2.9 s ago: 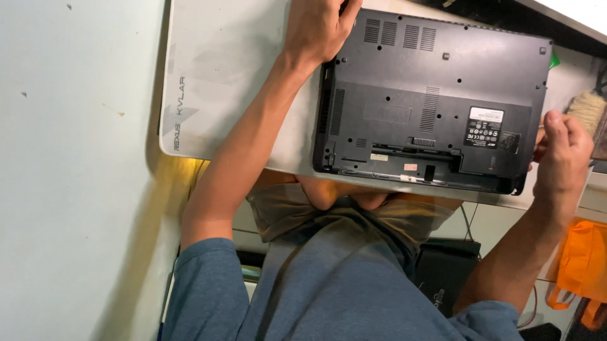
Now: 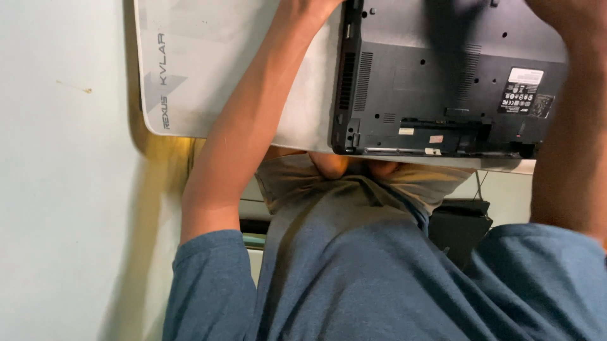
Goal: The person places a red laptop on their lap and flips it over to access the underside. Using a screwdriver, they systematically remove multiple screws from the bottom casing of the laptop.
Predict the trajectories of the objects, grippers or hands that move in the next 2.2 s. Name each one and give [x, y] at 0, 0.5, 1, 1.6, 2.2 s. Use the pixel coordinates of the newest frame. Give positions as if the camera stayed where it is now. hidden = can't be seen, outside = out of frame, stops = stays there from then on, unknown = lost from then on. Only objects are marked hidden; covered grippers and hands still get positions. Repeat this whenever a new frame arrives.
orange and black screwdriver: hidden [561, 131] [554, 127] [471, 26] [499, 48]

